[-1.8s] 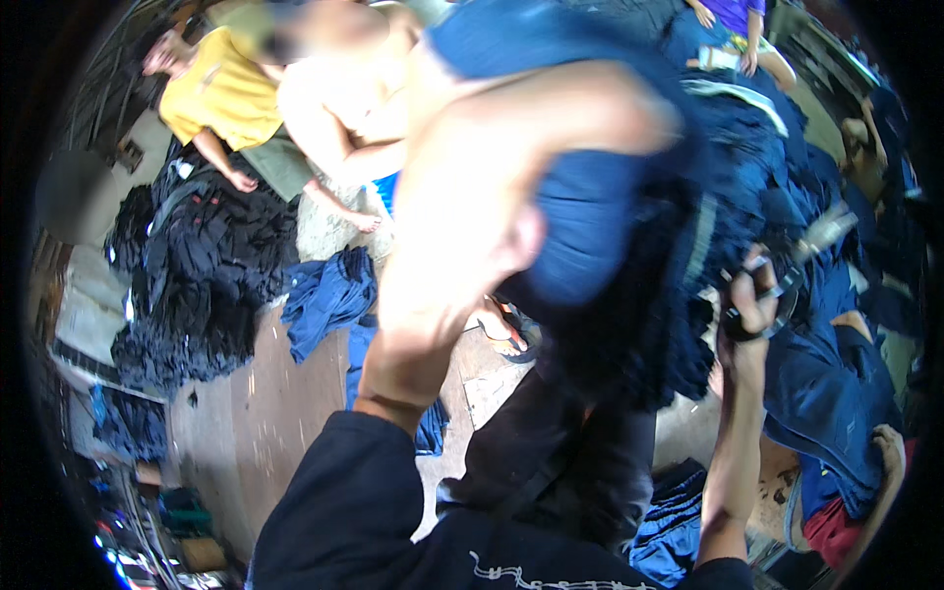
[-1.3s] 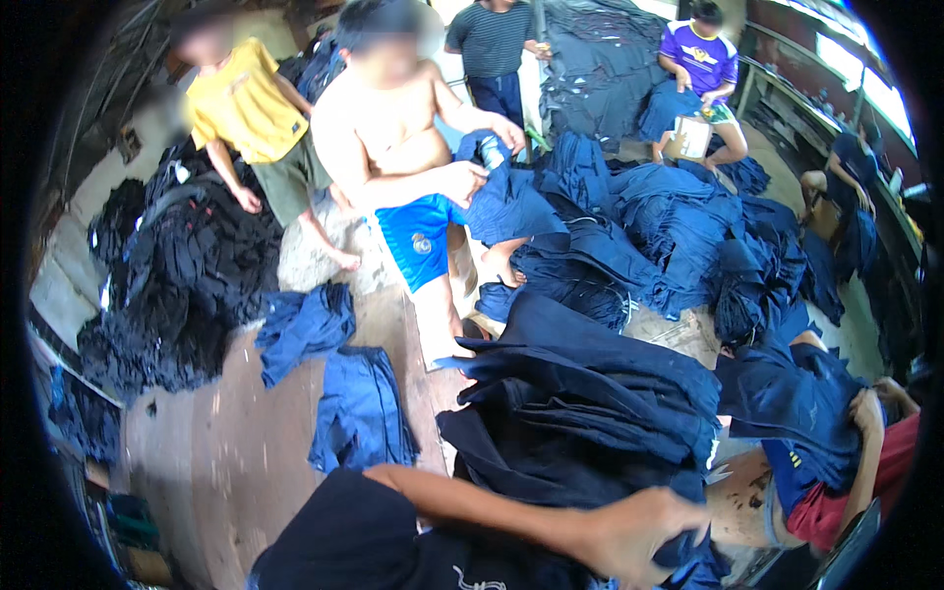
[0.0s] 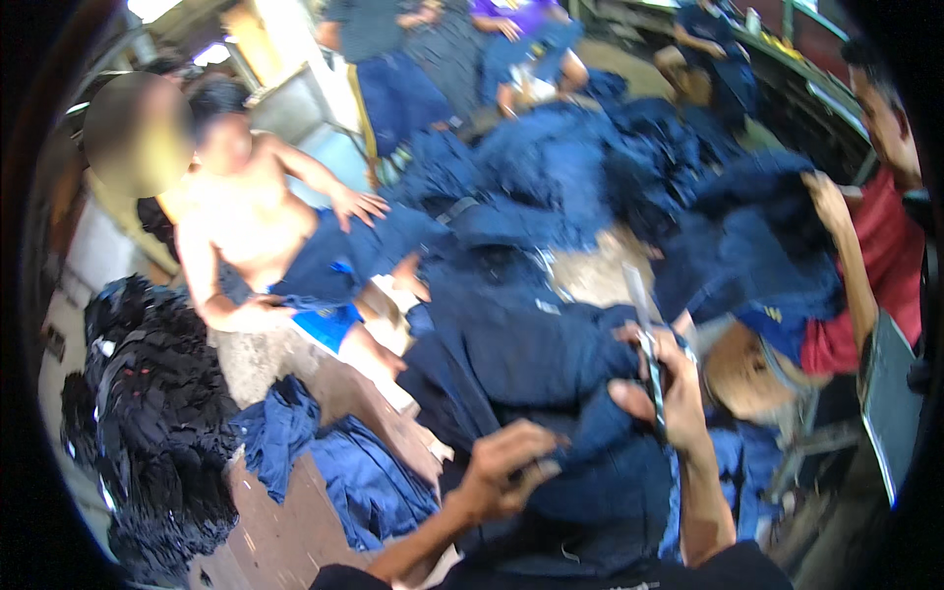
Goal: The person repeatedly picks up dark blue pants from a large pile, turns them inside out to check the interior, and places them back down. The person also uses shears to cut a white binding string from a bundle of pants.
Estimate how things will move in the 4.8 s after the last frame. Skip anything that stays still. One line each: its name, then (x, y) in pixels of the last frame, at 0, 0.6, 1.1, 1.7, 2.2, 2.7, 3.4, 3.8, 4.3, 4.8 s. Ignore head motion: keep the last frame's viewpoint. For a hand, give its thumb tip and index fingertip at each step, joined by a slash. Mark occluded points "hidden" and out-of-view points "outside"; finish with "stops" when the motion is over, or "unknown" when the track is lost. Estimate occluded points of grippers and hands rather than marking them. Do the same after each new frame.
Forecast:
black-handled metal shears: (649, 351) (576, 511) (672, 450) (671, 443) (555, 381) (530, 490) (683, 370) (659, 395) (543, 445) (533, 428)
bundle of dark blue pants: (538, 398) (552, 402) (558, 426) (559, 425) (546, 445) (552, 394) (527, 397) (537, 414) (491, 390) (467, 392)
white fabric binding string: hidden (655, 388) (655, 388) (655, 388) (509, 399) (552, 391) (576, 343) (539, 357) (535, 364) (539, 357)
left hand: (552, 463)/(552, 445) (478, 322)/(482, 301) (546, 366)/(539, 313) (535, 466)/(507, 444) (518, 375)/(523, 351) (514, 397)/(505, 385) (558, 393)/(545, 382) (523, 416)/(507, 402) stops
right hand: (609, 387)/(639, 365) (606, 506)/(618, 478) (648, 501)/(673, 463) (632, 470)/(670, 445) (563, 428)/(603, 391) (562, 498)/(583, 465) (660, 395)/(690, 368) (610, 474)/(629, 436) (578, 435)/(556, 502) (543, 429)/(554, 477)

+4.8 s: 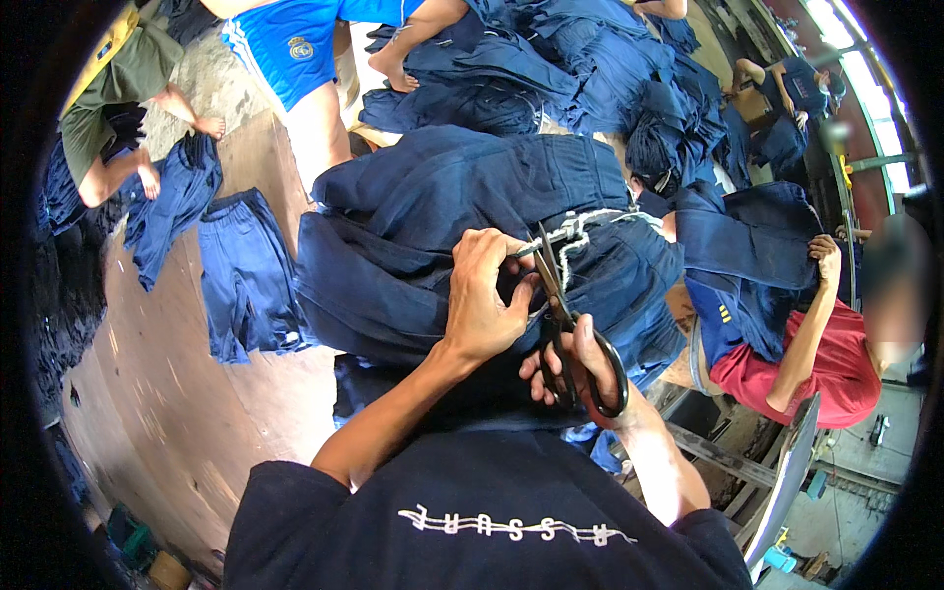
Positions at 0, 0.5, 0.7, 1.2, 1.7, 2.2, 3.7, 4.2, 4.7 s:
black-handled metal shears: (559, 305) (533, 293) (521, 295) (509, 298) (518, 310) (609, 315) (647, 247) (604, 253) (568, 247)
bundle of dark blue pants: (479, 221) (459, 229) (457, 236) (451, 238) (447, 233) (424, 250) (559, 264) (575, 243) (554, 224)
white fabric binding string: (575, 224) (582, 229) (581, 227) (578, 232) (579, 232) (571, 216) (617, 177) (642, 163) (628, 158)
left hand: (530, 279)/(526, 263) (549, 303)/(532, 258) (546, 299)/(532, 264) (528, 270)/(526, 272) (503, 272)/(506, 287) (485, 240)/(500, 250) (512, 224)/(498, 208) (536, 187)/(532, 173) (521, 185)/(490, 175)
right hand: (586, 317)/(551, 370) (614, 291)/(573, 365) (599, 304)/(569, 357) (579, 316)/(560, 363) (538, 339)/(552, 367) (672, 338)/(623, 354) (601, 258)/(606, 269) (569, 272)/(561, 273) (545, 262)/(546, 274)

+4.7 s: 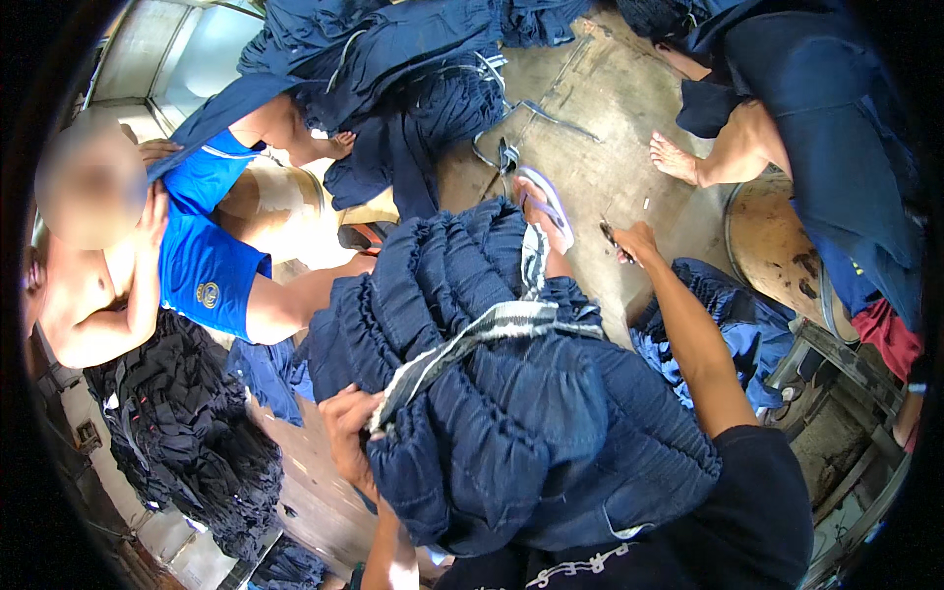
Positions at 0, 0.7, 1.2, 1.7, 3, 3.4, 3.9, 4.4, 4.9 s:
black-handled metal shears: (612, 239) (514, 137) (506, 145) (506, 145) hidden hidden hidden hidden hidden
bundle of dark blue pants: (501, 383) (475, 337) (474, 331) (512, 397) (479, 527) stops
white fabric binding string: (494, 324) (519, 348) (531, 348) (482, 306) outside (782, 148) (789, 142) (664, 56) hidden
left hand: (395, 430)/(377, 397) (381, 427)/(376, 394) (380, 425)/(374, 385) (417, 394)/(405, 363) outside outside/(546, 584) (548, 560)/(541, 545) outside unknown
right hand: (609, 235)/(619, 245) (536, 145)/(533, 153) (530, 147)/(541, 146) (673, 223)/(638, 189) (534, 552)/(490, 552) unknown

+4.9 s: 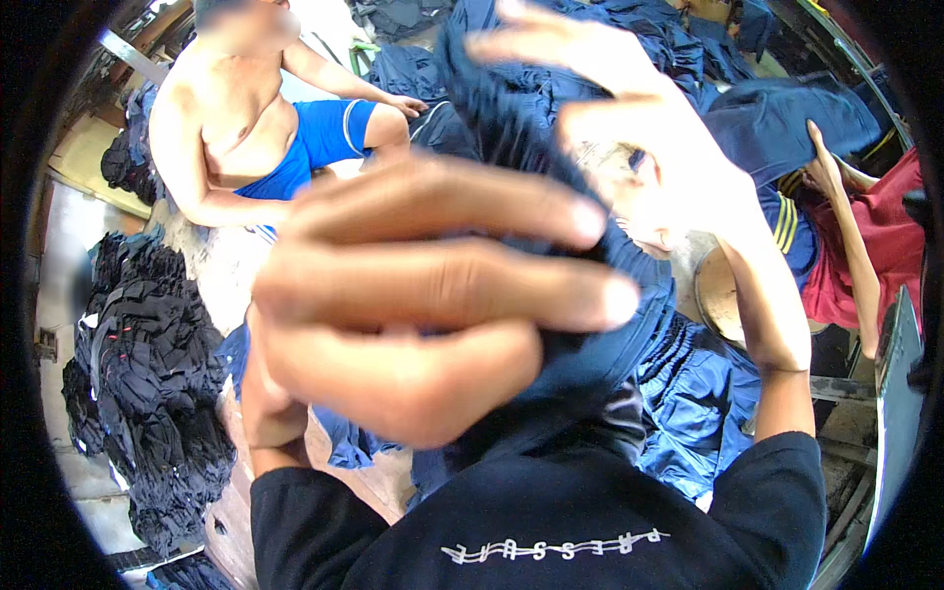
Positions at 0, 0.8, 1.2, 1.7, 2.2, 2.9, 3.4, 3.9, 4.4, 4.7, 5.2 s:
bundle of dark blue pants: (597, 361) (597, 361) (597, 361) (597, 361) (597, 361) (597, 361) (443, 334) (552, 327) (549, 326) (561, 335) (522, 328)
dark blue elastic-waist pants: (538, 177) (456, 329) (442, 321) (442, 290) (476, 299) (486, 286) (501, 285) (735, 306) (732, 477) (676, 457) hidden
left hand: (517, 379)/(466, 337) (476, 356)/(466, 285) (420, 306)/(432, 272) (428, 280)/(450, 250) (462, 284)/(486, 248) (457, 270)/(478, 245) (382, 259)/(348, 254) (428, 265)/(412, 254) (411, 265)/(403, 245) (406, 284)/(417, 255) (442, 318)/(448, 286)
right hand: (564, 241)/(520, 142) (524, 306)/(518, 292) (517, 304)/(519, 300) (509, 306)/(504, 250) (518, 272)/(496, 208) (522, 259)/(511, 197) (553, 243)/(575, 225) (789, 302)/(810, 292) (768, 486)/(775, 486) (642, 474)/(658, 463) (568, 166)/(576, 149)

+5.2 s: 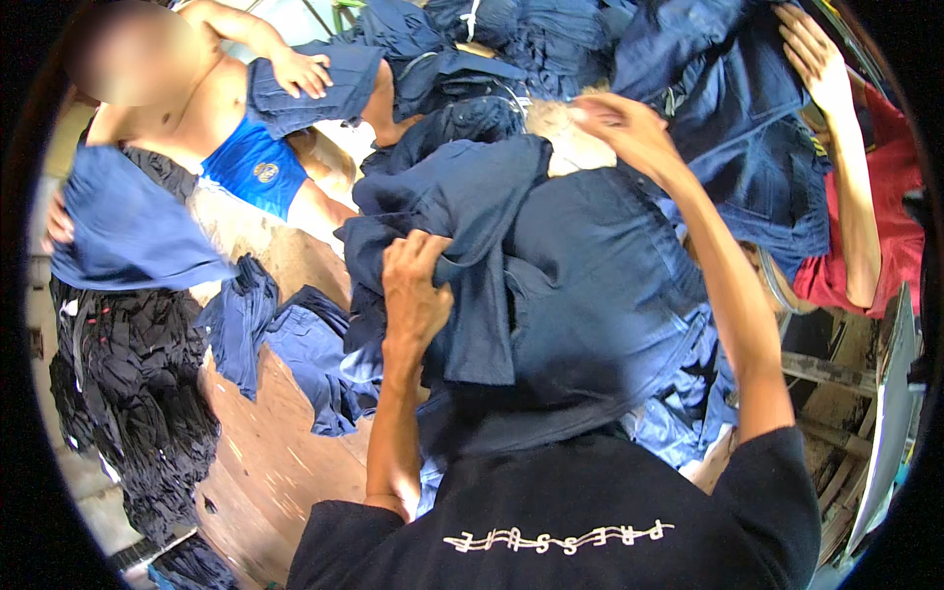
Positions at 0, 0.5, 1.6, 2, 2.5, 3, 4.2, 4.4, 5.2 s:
bundle of dark blue pants: (546, 295) (512, 282) (563, 324) (586, 334) (636, 254) stops
dark blue elastic-waist pants: (479, 206) (472, 206) (569, 246) (559, 286) (532, 265) (567, 288) (497, 330) (487, 323) (482, 395)
left hand: (435, 279)/(443, 245) (450, 308)/(459, 268) (481, 101)/(478, 88) (471, 198)/(469, 181) (420, 145)/(428, 139) (617, 356)/(523, 247) (413, 286)/(440, 243) (379, 283)/(407, 254) (483, 256)/(524, 245)
right hand: (578, 121)/(584, 105) (510, 140)/(531, 152) (666, 365)/(700, 325) (651, 380)/(696, 335) (633, 375)/(663, 354) (576, 361)/(585, 264) (578, 438)/(581, 348) (576, 422)/(579, 355) (559, 381)/(565, 357)

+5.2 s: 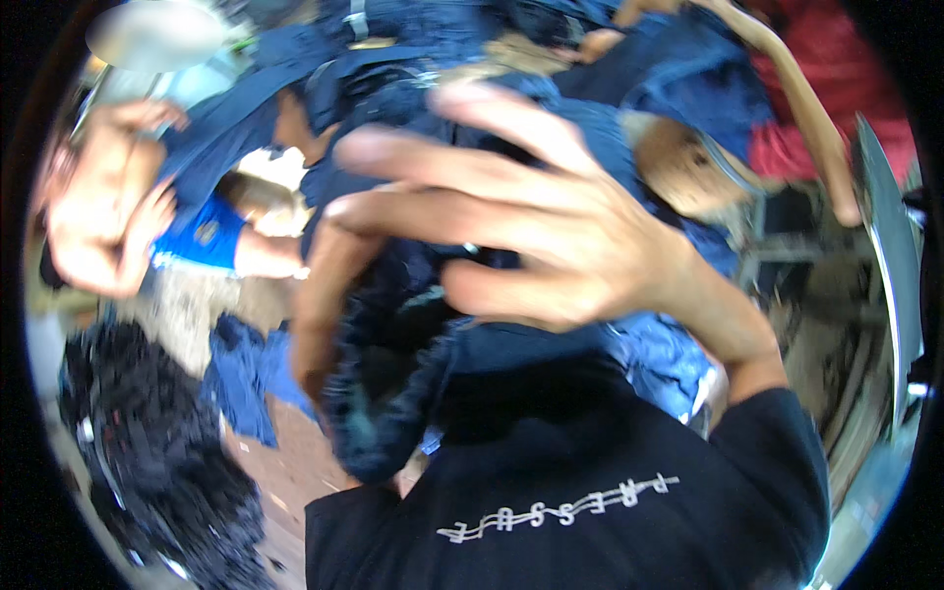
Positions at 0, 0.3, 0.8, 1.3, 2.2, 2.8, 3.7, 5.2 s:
bundle of dark blue pants: (524, 339) (524, 339) (508, 250) (511, 256) (474, 260) (492, 332) (492, 332) (501, 252)
dark blue elastic-waist pants: (406, 332) (518, 153) (727, 255) (688, 345) hidden hidden hidden hidden
dark blue elastic-waist pants: hidden hidden (542, 235) (542, 235) (479, 214) (509, 186) (430, 247) (798, 334)
left hand: (375, 207)/(413, 187) (242, 135)/(303, 71) (395, 140)/(410, 151) (396, 155)/(406, 150) (389, 203)/(375, 181) (550, 245)/(444, 192) (345, 254)/(346, 181) (392, 160)/(393, 148)
right hand: (473, 295)/(450, 260) (668, 135)/(698, 98) (815, 304)/(826, 300) (663, 364)/(670, 349) (535, 164)/(537, 127) (525, 155)/(473, 95) (556, 216)/(472, 174) (813, 343)/(822, 317)

